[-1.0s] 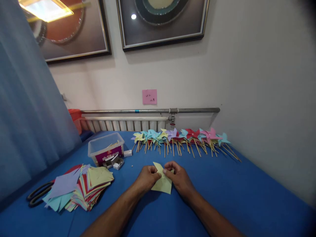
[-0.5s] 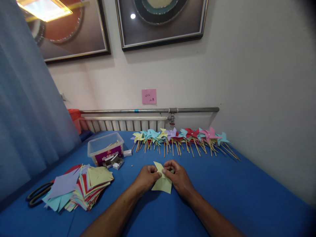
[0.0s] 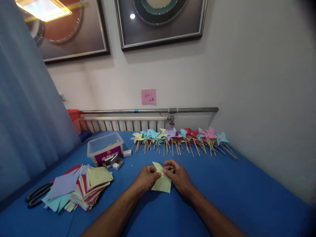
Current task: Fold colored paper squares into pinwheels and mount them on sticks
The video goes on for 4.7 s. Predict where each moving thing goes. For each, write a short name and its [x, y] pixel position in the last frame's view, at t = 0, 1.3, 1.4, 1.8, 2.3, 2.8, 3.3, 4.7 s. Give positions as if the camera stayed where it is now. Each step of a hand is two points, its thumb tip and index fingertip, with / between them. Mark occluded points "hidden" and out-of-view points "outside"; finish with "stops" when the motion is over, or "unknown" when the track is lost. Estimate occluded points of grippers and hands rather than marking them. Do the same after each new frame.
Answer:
right hand: [164, 169]/[163, 165] [162, 167]/[164, 171] [162, 166]/[164, 169] [163, 163]/[164, 171] [161, 167]/[162, 171] [162, 167]/[162, 172] [162, 168]/[161, 170] [159, 169]/[162, 163]

